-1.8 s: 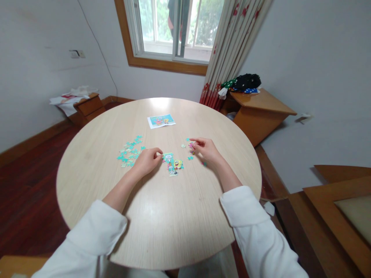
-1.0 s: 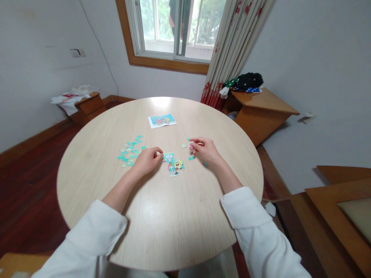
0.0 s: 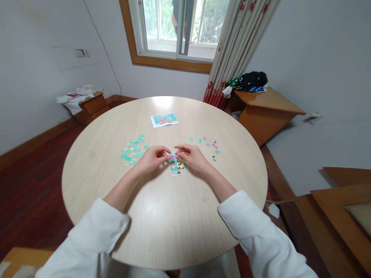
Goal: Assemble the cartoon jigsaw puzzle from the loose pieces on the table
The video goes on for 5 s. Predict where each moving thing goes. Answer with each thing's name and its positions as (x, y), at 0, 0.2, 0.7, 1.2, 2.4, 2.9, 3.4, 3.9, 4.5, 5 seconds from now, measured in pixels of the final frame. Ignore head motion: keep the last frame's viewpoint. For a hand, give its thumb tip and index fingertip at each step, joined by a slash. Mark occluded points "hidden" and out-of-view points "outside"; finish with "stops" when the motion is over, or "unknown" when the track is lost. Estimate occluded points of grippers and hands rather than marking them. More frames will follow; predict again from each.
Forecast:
pink puzzle piece: (172, 156) (168, 158) (168, 163) (169, 163) (161, 147) stops
bright pink puzzle piece: (214, 145) (214, 145) (214, 145) (214, 145) (215, 144) (214, 144) (214, 145) (209, 142) (174, 154) (174, 158)
left hand: (171, 157)/(172, 156) (167, 158)/(169, 158) (167, 163)/(168, 165) (168, 163)/(168, 165) (160, 146)/(160, 146) (161, 145)/(162, 146) (160, 146)/(162, 145) (155, 142)/(157, 142) (178, 155)/(176, 154) (178, 158)/(178, 156)
right hand: (177, 155)/(173, 149) (179, 152)/(175, 148) (176, 163)/(173, 161) (175, 163)/(173, 162) (218, 145)/(215, 144) (213, 146)/(214, 145) (214, 146)/(213, 145) (210, 142)/(207, 142) (176, 157)/(175, 151) (175, 155)/(174, 152)

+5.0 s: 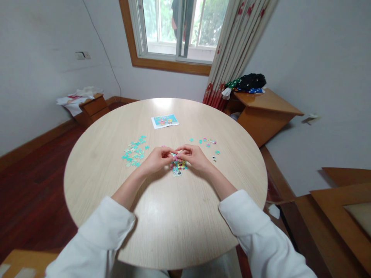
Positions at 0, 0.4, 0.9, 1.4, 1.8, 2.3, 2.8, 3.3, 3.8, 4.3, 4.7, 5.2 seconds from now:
bright pink puzzle piece: (174, 158) (169, 160) (168, 167) stops
left hand: (178, 159)/(179, 157) (171, 161)/(168, 160) (171, 166)/(169, 166) (171, 169)/(171, 169) (171, 169)/(170, 169) (170, 168)/(169, 169) (169, 168)/(169, 169) (172, 169)/(167, 170) (166, 148)/(157, 154) (160, 143)/(154, 150) (159, 143)/(153, 149) (157, 142)/(150, 148)
right hand: (176, 156)/(175, 152) (178, 155)/(177, 152) (178, 156)/(177, 154) (178, 164)/(176, 162) (178, 170)/(175, 167) (178, 170)/(175, 167) (177, 170)/(175, 167) (177, 170)/(175, 167) (201, 141)/(199, 143) (213, 144)/(213, 143) stops

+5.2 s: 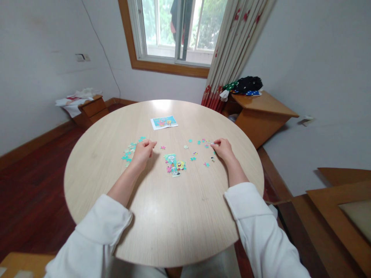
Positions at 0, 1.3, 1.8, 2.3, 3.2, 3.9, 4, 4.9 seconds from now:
pink and white puzzle piece: (212, 144) (212, 145) (213, 144) (212, 145) (173, 154) (170, 161) (170, 163) (170, 164)
left hand: (156, 142)/(150, 149) (172, 165)/(162, 164) (169, 160)/(161, 161) (168, 158)/(160, 160) (172, 154)/(170, 156) (170, 162)/(167, 162) stops
right hand: (212, 145)/(214, 144) (211, 145)/(213, 146) (212, 146)/(215, 144) (212, 145)/(214, 145) (173, 154)/(176, 153) (170, 163)/(172, 163) (171, 165)/(173, 165) (171, 168)/(174, 167)

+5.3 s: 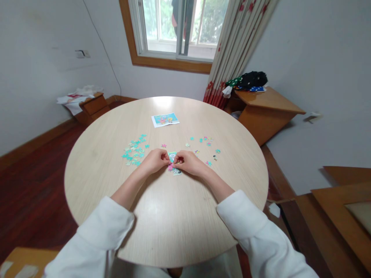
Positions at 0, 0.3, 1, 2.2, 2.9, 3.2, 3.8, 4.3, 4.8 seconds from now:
yellow patterned puzzle piece: (197, 151) (197, 151) (197, 151) (196, 151) (196, 152) (193, 149) (176, 155) (174, 157) (172, 160)
left hand: (170, 163)/(168, 163) (170, 163)/(167, 163) (171, 163)/(166, 163) (165, 153)/(162, 154) (160, 152)/(157, 153) (163, 152)/(160, 153) (178, 160)/(173, 158) (176, 162)/(174, 157) (171, 162)/(170, 162)
right hand: (172, 166)/(175, 166) (172, 167)/(175, 166) (173, 166)/(175, 166) (198, 150)/(197, 151) (195, 153)/(197, 153) (193, 151)/(194, 151) (177, 157)/(176, 155) (177, 159)/(175, 153) (175, 160)/(175, 155)

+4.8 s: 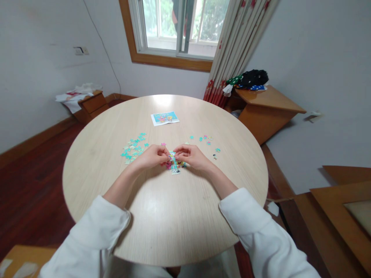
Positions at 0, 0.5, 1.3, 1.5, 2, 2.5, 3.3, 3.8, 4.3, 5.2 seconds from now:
yellow patterned puzzle piece: (172, 158) (169, 163) (163, 163) (163, 162) (163, 162) (161, 159) (158, 152) stops
left hand: (170, 160)/(169, 161) (170, 165)/(168, 170) (164, 161)/(159, 164) (162, 161)/(157, 164) (162, 162)/(159, 167) (160, 157)/(157, 159) (157, 152)/(156, 151) (156, 151)/(156, 153) stops
right hand: (174, 159)/(174, 154) (175, 160)/(174, 156) (175, 160)/(175, 159) (175, 160)/(175, 159) (176, 160)/(175, 160) (179, 154)/(178, 154) (215, 141)/(211, 140) (218, 142)/(213, 141) (206, 140)/(205, 136) (208, 142)/(204, 139)

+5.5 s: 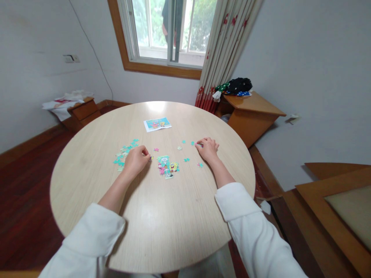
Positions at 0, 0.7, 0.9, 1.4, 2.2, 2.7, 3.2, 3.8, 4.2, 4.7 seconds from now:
pink and teal puzzle piece: (197, 144) (195, 146) (191, 146) (167, 157) (166, 159) (165, 156) (166, 157) (165, 151) stops
left hand: (147, 156)/(147, 158) (148, 155)/(148, 157) (149, 153)/(148, 155) (166, 155)/(163, 159) (169, 162)/(165, 159) (170, 160)/(171, 154) (170, 160)/(172, 154) (169, 155)/(166, 151) stops
right hand: (197, 144)/(197, 145) (196, 147)/(195, 146) (192, 145)/(191, 146) (168, 158)/(169, 156) (168, 156)/(166, 153) (169, 156)/(169, 149) (170, 155)/(170, 149) (170, 151)/(169, 147) (168, 154)/(166, 148) (167, 155)/(165, 150)

